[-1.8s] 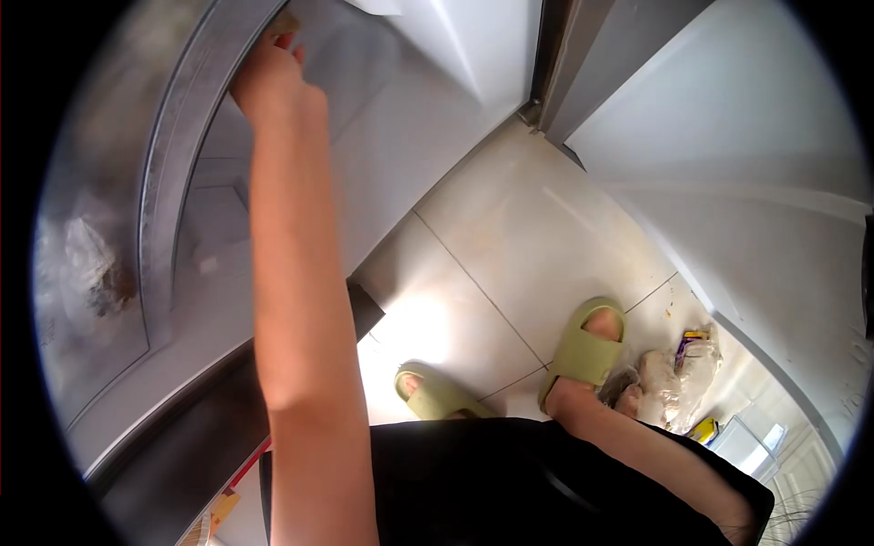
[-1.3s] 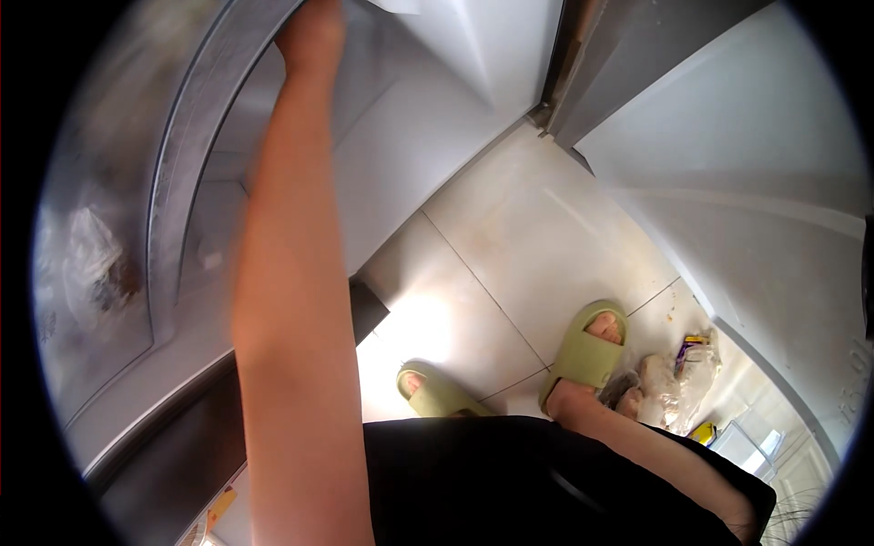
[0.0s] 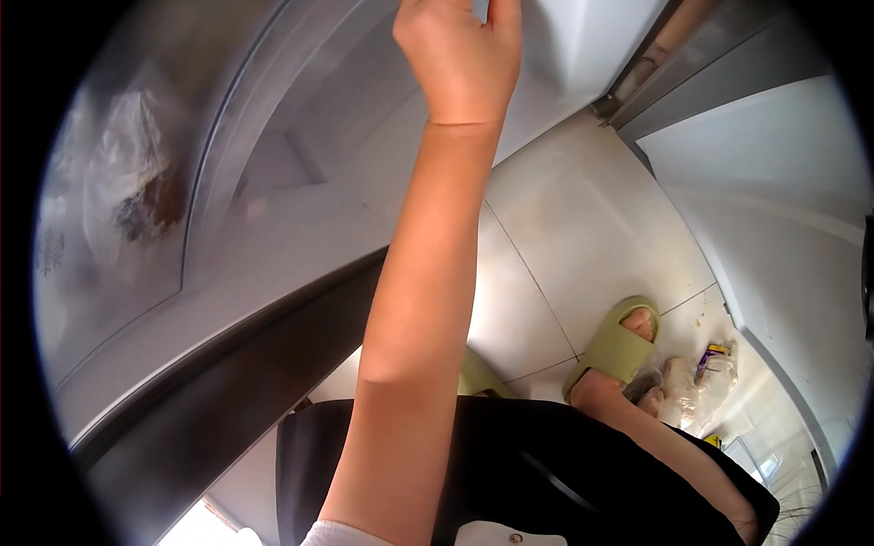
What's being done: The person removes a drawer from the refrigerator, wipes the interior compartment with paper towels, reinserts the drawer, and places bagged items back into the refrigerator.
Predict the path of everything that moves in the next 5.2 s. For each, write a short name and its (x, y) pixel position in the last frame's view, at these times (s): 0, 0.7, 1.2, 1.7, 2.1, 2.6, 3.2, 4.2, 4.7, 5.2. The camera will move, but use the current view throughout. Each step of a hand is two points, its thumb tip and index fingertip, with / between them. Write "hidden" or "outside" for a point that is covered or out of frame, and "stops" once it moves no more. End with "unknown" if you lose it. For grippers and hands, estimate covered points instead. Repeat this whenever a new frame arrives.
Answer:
small crumpled brown tissue wad: (527, 80) (527, 188) hidden outside (313, 369) hidden hidden hidden (263, 214) (240, 244)
folded beige paper towel: hidden hidden hidden outside (311, 485) (357, 526) (363, 530) hidden hidden (374, 542)
left hand: outside (534, 196)/(521, 177) unknown
right hand: (579, 386)/(580, 384) (576, 458)/(568, 450) unknown

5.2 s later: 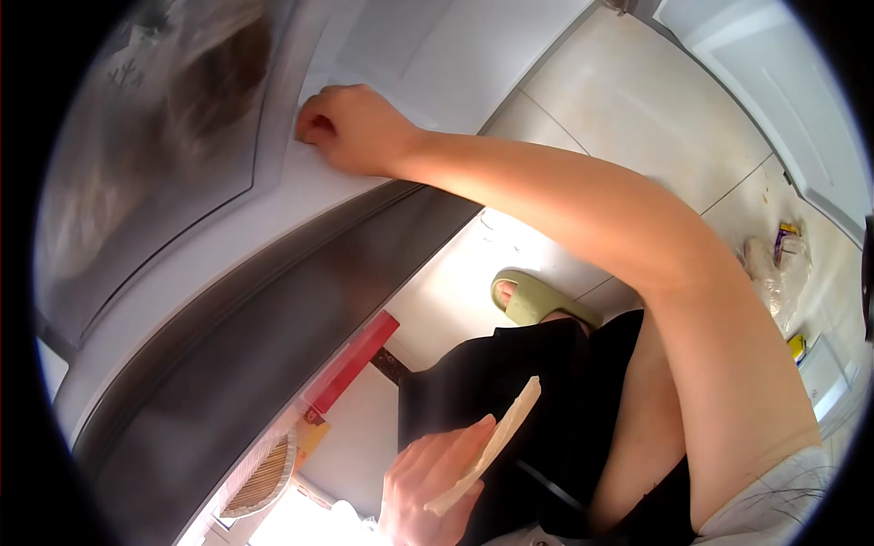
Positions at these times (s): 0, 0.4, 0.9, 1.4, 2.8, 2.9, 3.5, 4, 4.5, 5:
small crumpled brown tissue wad: (306, 149) (291, 172) (390, 149) hidden outside outside (435, 30) (434, 56) hidden hidden
folded beige paper towel: (493, 446) (495, 447) (484, 456) (478, 454) (475, 447) (473, 446) (469, 451) (479, 458) (472, 436) (487, 447)
left hand: (497, 485)/(485, 423) (504, 487)/(490, 422) (492, 495)/(477, 431) (474, 485)/(469, 433) (465, 479)/(465, 431) (460, 477)/(459, 430) (450, 481)/(455, 438) (457, 488)/(462, 446) (450, 474)/(455, 428) (461, 488)/(465, 443)
right hand: (312, 132)/(306, 132) (305, 172)/(297, 172) (404, 147)/(391, 143) (452, 87)/(445, 81) outside outside (437, 54)/(438, 51) (437, 79)/(433, 78) (443, 3)/outside (448, 72)/(430, 77)

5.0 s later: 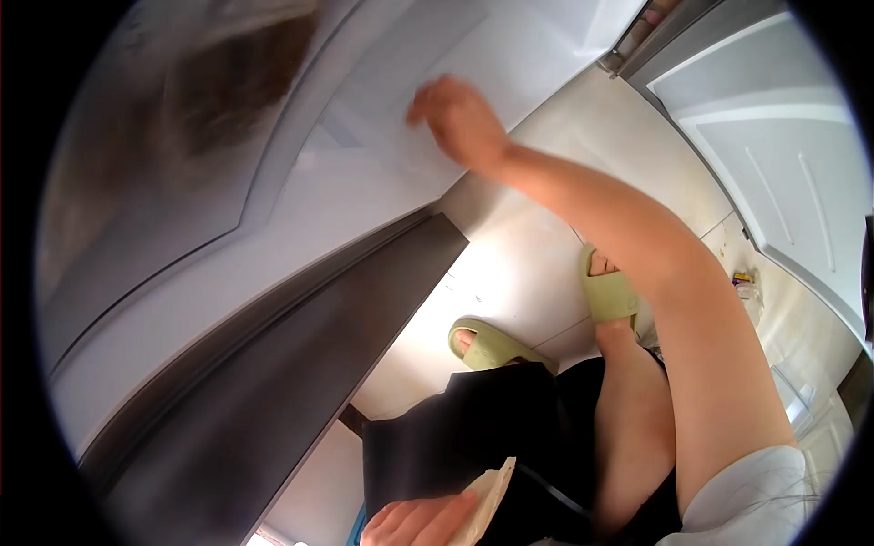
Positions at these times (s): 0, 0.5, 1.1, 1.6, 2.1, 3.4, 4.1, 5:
small crumpled brown tissue wad: hidden hidden (416, 159) (608, 74) (748, 289) (728, 253) stops
folded beige paper towel: (486, 500) (467, 495) (493, 520) (482, 530) (436, 492) outside outside hidden
left hand: (464, 538)/(465, 498) (446, 532)/(445, 493) outside/(468, 518) outside/(465, 516) (430, 517)/(418, 490) outside outside unknown
right hand: (442, 121)/(423, 122) (432, 51)/(439, 8) (454, 193)/(425, 184) (635, 111)/(619, 98) (773, 363)/(781, 351) (709, 442)/(709, 429) (718, 397)/(714, 383) unknown

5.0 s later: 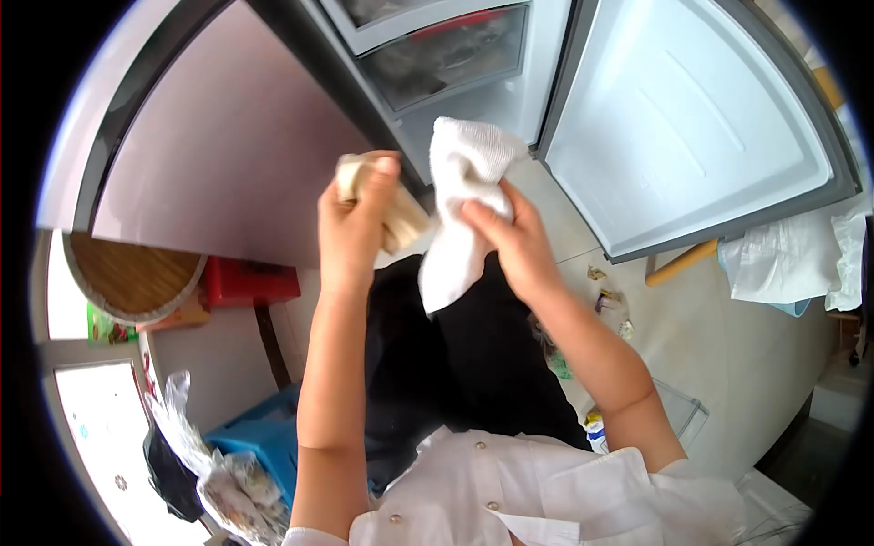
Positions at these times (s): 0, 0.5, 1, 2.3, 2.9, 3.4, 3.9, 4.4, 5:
folded beige paper towel: (385, 202) (399, 189) (402, 190) hidden hidden hidden hidden (430, 209) hidden
white cleaning cloth: (464, 198) (470, 131) (487, 132) hidden hidden (469, 112) (422, 147) (422, 147) (405, 116)
left hand: (386, 167)/(389, 169) (414, 183)/(408, 177) (412, 188)/(397, 192) unknown
right hand: (466, 209)/(464, 177) (482, 121)/(487, 125) (471, 136)/(477, 119) unknown

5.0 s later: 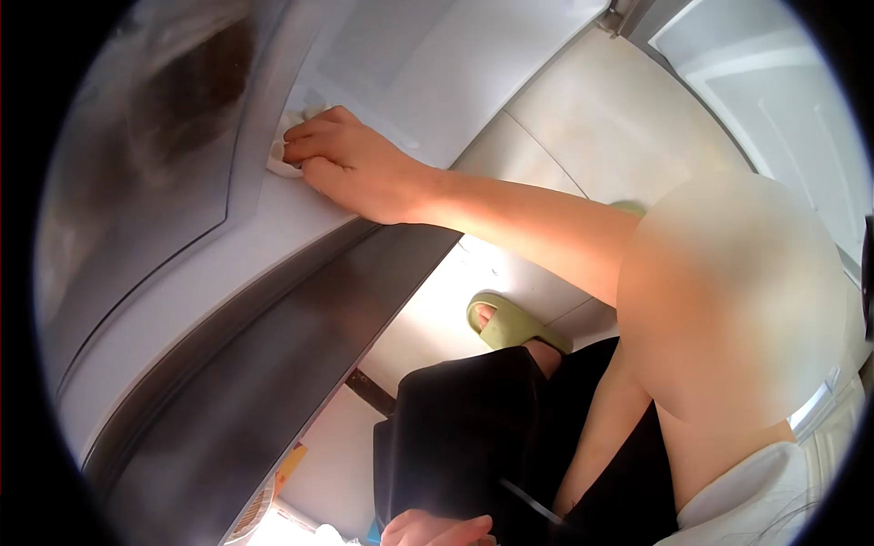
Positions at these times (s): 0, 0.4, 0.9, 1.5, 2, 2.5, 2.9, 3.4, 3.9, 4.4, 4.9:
folded beige paper towel: hidden hidden hidden hidden hidden hidden (443, 493) (627, 273) (773, 326) (739, 319) (747, 300)
white cleaning cloth: (287, 147) hidden hidden hidden hidden (321, 163) (498, 223) (596, 160) hidden hidden outside
left hand: (476, 533)/(483, 520) (484, 541)/(481, 529) (462, 539)/(454, 523) (466, 545)/(455, 530) (450, 533)/(442, 517) outside (428, 459)/(393, 339) (648, 198)/(539, 64) unknown
right hand: (304, 165)/(281, 153) (261, 133)/(261, 127) (248, 67)/(239, 72) (262, 152)/(251, 140) (227, 95)/(224, 85) (343, 195)/(322, 171) (506, 244)/(487, 217) (633, 200)/(587, 193) (709, 170)/(651, 151) (658, 224)/(650, 231) (668, 212)/(657, 225)

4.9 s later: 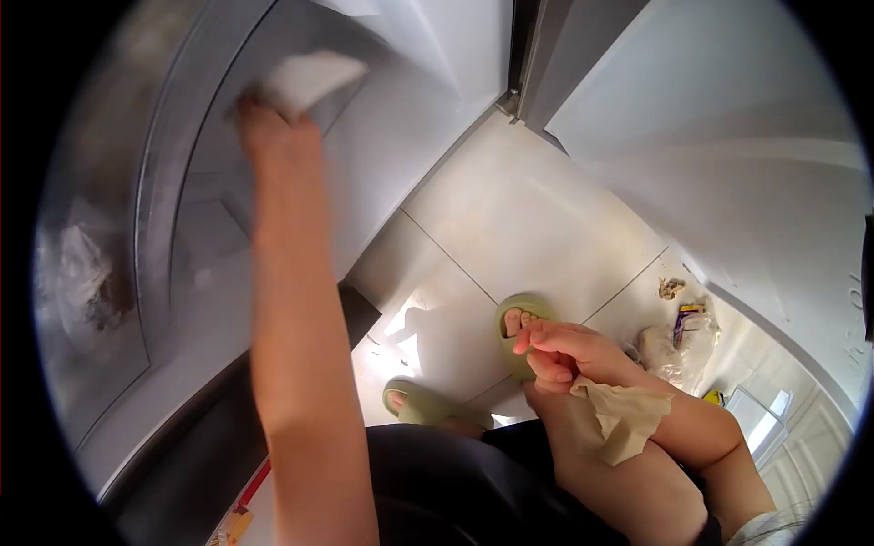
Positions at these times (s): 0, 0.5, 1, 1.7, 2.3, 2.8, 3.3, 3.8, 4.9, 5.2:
folded beige paper towel: (621, 416) (622, 415) (620, 405) (647, 395) (634, 403) (642, 402) (629, 411) stops
white cleaning cloth: (311, 79) (354, 15) (394, 51) (296, 20) (305, 45) (323, 38) (317, 81) (385, 89) hidden hidden
left hand: (244, 87)/(263, 68) outside (355, 28)/(372, 19) (278, 18)/(246, 1) (319, 56)/(309, 44) (343, 51)/(342, 42) (292, 81)/(295, 78) (433, 125)/(431, 97) (240, 127)/(215, 121) (272, 167)/(248, 162)
right hand: (533, 336)/(520, 350) (535, 331)/(525, 341) (540, 325)/(529, 339) (599, 320)/(583, 332) (587, 327)/(575, 338) (589, 325)/(575, 337) (572, 335)/(554, 346) (568, 327)/(551, 342) (558, 332)/(543, 346) (566, 334)/(549, 347)

